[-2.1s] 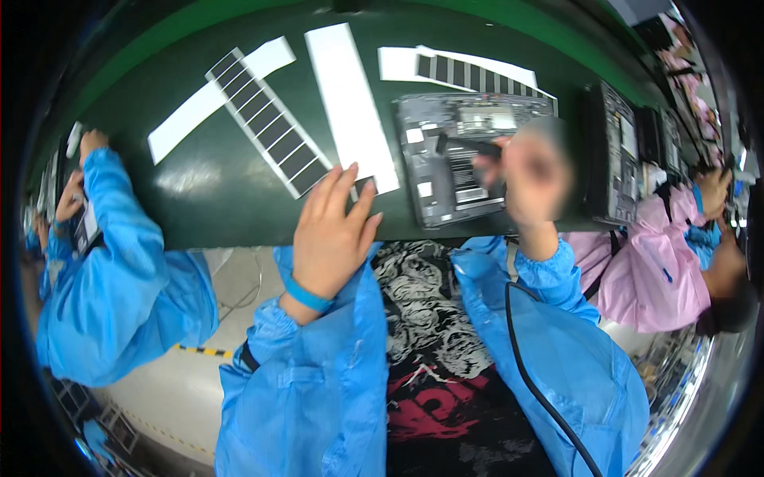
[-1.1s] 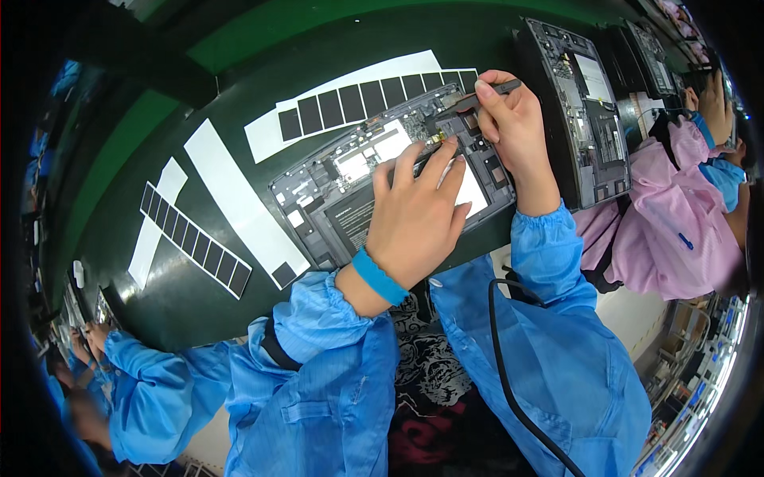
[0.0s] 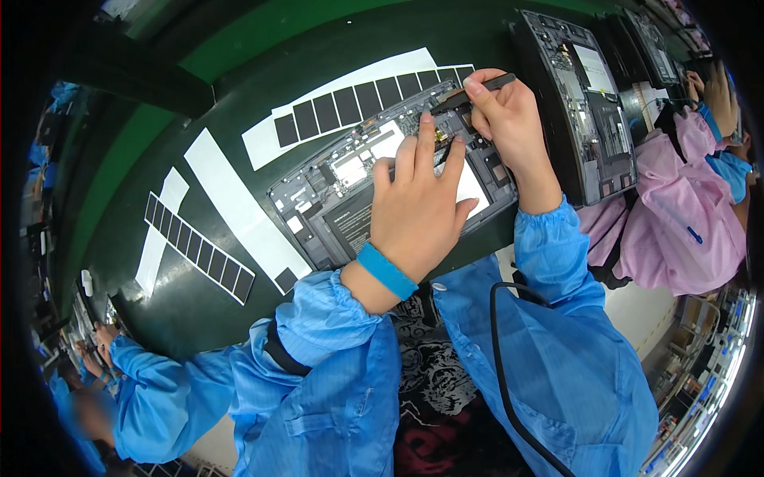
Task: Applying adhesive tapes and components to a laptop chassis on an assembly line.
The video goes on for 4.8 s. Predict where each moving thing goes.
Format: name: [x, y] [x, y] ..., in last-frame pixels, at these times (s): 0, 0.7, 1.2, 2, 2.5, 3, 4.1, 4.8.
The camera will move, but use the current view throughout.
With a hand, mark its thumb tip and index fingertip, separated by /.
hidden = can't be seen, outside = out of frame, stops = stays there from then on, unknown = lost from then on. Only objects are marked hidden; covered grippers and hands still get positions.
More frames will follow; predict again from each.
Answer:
black tweezers: [473, 93] [485, 82] [514, 79] [332, 83] [353, 57] [429, 93] [419, 97] [419, 93]
black rectangular tape piece: [285, 130] [285, 130] [285, 130] [285, 130] [290, 97] [375, 124] [377, 118] [379, 115]
left hand: [469, 199]/[460, 144] [484, 178]/[454, 125] [404, 186]/[378, 137] [336, 169]/[314, 129] [343, 168]/[317, 129] [359, 132]/[349, 141] [366, 124]/[345, 148] [366, 127]/[338, 138]
right hand: [469, 82]/[467, 85] [473, 74]/[459, 78] [505, 61]/[485, 59] [316, 86]/[322, 89] [331, 57]/[326, 54] [429, 81]/[427, 68] [407, 96]/[417, 92] [405, 92]/[415, 88]

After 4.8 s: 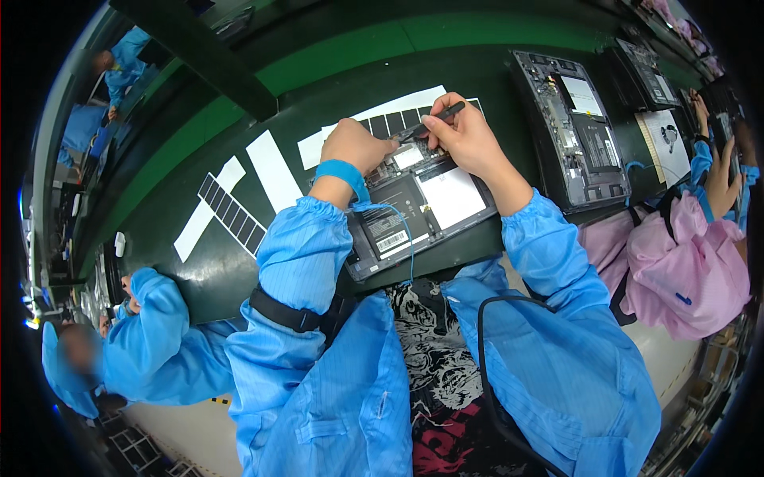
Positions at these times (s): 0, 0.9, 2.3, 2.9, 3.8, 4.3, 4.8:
black tweezers: [434, 120] [432, 122] [518, 173] [258, 193] [630, 179] [575, 165] [501, 154]
open laptop chassis: [411, 203] [411, 203] [406, 193] [221, 211] [206, 204] [206, 204] hidden
open laptop chassis: [575, 125] [575, 125] [575, 125] [575, 125] [576, 120] [397, 197] [416, 191]
left hand: [394, 147]/[371, 155] [390, 149]/[379, 150] [358, 243]/[322, 203] [192, 247]/[179, 237] [578, 173]/[537, 131] [284, 163]/[305, 150] [305, 255]/[295, 226]
right hand: [424, 119]/[432, 117] [425, 118]/[433, 115] [508, 171]/[505, 158] [255, 198]/[253, 182] [619, 166]/[619, 159] [540, 167]/[550, 151] [498, 153]/[496, 144]

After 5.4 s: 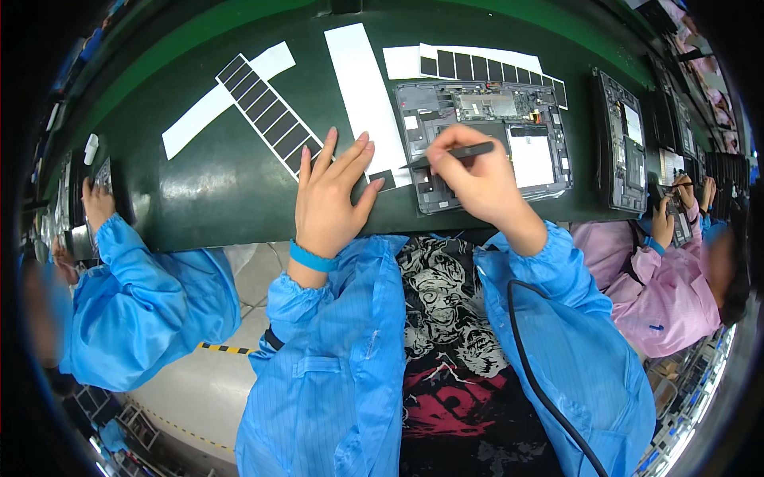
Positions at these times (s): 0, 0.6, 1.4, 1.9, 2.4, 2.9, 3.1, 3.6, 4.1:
black tweezers: [451, 155] [429, 164] [441, 174] [543, 125] [503, 92] stops
small black tape piece: [388, 179] [390, 179] [393, 180] [481, 111] [450, 103] [451, 107] stops
left hand: [374, 181]/[372, 146] [377, 184]/[374, 147] [380, 177]/[377, 146] [379, 183]/[370, 143] [403, 145]/[393, 113] [431, 144]/[430, 110] stops
right hand: [435, 153]/[434, 156] [413, 167]/[416, 166] [420, 172]/[411, 148] [537, 113]/[527, 104] [502, 87]/[492, 82] [500, 83]/[491, 72] [499, 83]/[490, 71] [500, 83]/[486, 80] [499, 85]/[485, 87]

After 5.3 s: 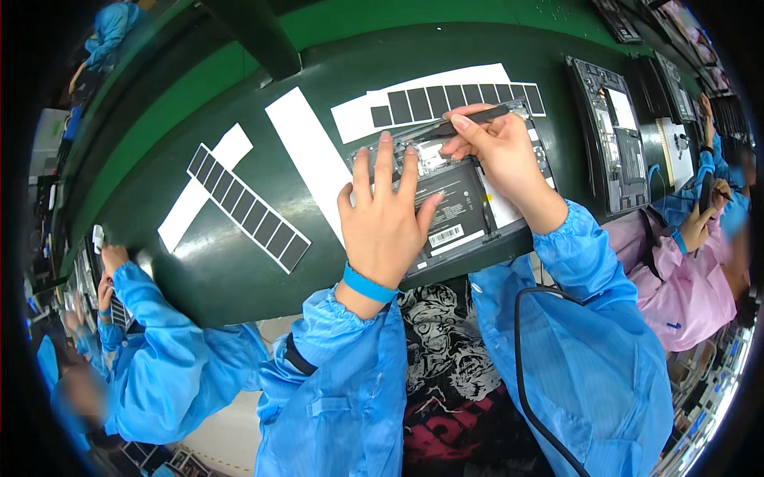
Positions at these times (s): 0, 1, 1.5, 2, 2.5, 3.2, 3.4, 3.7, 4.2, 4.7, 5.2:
black tweezers: [463, 122] [421, 209] [393, 235] [396, 244] [560, 146] [535, 106] [532, 108] [530, 107] [533, 112] stops
small black tape piece: [355, 253] [355, 253] [355, 253] [357, 258] [502, 142] [497, 124] [495, 130] stops
left hand: [431, 197]/[410, 153] [360, 249]/[344, 216] [352, 247]/[348, 217] [352, 244]/[349, 215] [356, 235]/[348, 206] [516, 199]/[521, 168] [516, 202]/[522, 174] stops
right hand: [455, 119]/[447, 117] [403, 209]/[402, 207] [376, 243]/[376, 237] [382, 245]/[361, 232] [562, 141]/[550, 131] [533, 98]/[533, 88] [530, 99]/[531, 89] [527, 102]/[532, 93] [530, 105]/[535, 100] stops

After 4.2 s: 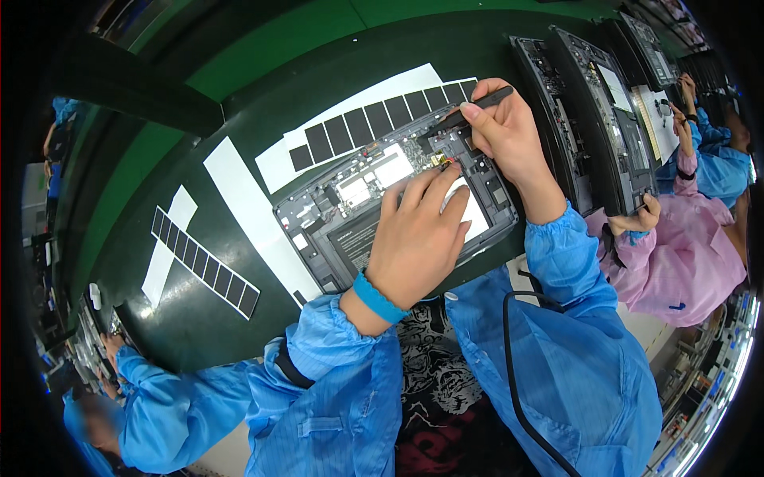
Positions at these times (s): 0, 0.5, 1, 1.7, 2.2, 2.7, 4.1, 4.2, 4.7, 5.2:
black tweezers: [470, 111] [471, 111] [472, 112] [471, 110] [470, 111] [484, 101] [345, 103] stops
left hand: [463, 222]/[464, 192] [463, 223]/[465, 191] [462, 222]/[464, 190] [461, 220]/[466, 189] [461, 204]/[434, 144] [467, 198]/[439, 143] [333, 192]/[311, 159] [336, 194]/[312, 159] [339, 194]/[312, 160] [343, 191]/[312, 161]
right hand: [464, 105]/[473, 96] [468, 104]/[475, 97] [468, 105]/[475, 96] [463, 107]/[466, 104] [460, 108]/[465, 105] [481, 93]/[462, 90] [326, 113]/[322, 104] [328, 111]/[321, 96] [327, 115]/[331, 114] [327, 113]/[317, 103]

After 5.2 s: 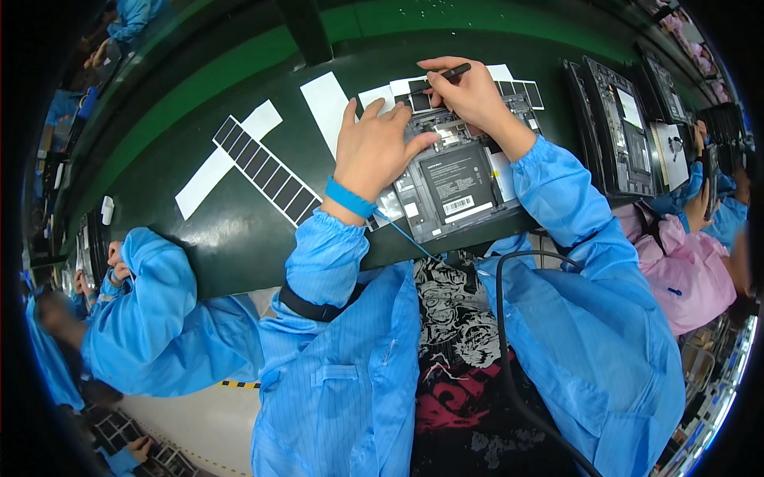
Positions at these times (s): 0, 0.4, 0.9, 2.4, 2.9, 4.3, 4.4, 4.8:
black tweezers: [448, 76] [462, 60] [511, 98] [501, 102] stops
black rectangular tape piece: [402, 101] [413, 78] [470, 111] stops
left hand: [433, 137]/[408, 110] [425, 125]/[407, 108] [460, 107]/[443, 119] [457, 113]/[437, 123] [456, 115]/[436, 123] [442, 75]/[415, 96] [449, 87]/[422, 98] [461, 114]/[433, 122]
right hand: [431, 76]/[421, 68] [449, 57]/[439, 50] [511, 90]/[514, 79] [493, 99]/[506, 94] stops

